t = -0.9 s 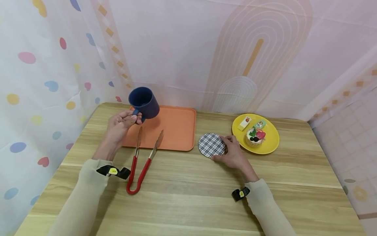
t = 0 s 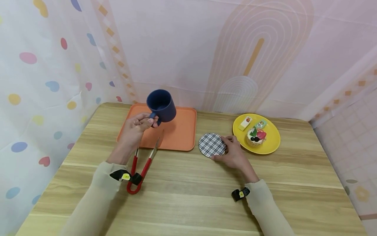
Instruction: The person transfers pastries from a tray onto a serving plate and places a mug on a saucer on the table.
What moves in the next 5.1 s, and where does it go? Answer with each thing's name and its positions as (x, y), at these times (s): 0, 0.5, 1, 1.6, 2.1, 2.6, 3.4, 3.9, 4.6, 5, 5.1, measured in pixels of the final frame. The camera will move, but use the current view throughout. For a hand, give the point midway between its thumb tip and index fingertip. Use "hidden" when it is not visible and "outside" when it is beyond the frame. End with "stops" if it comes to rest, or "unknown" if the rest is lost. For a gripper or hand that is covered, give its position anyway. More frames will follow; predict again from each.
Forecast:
dark blue mug: (161, 106) (171, 108) (181, 110) (192, 116) (202, 121) (207, 127) (213, 134) stops
left hand: (148, 118) (156, 120) (165, 122) (177, 128) (186, 132) (191, 137) (197, 143) (199, 145) (194, 143) (184, 136) (182, 135)

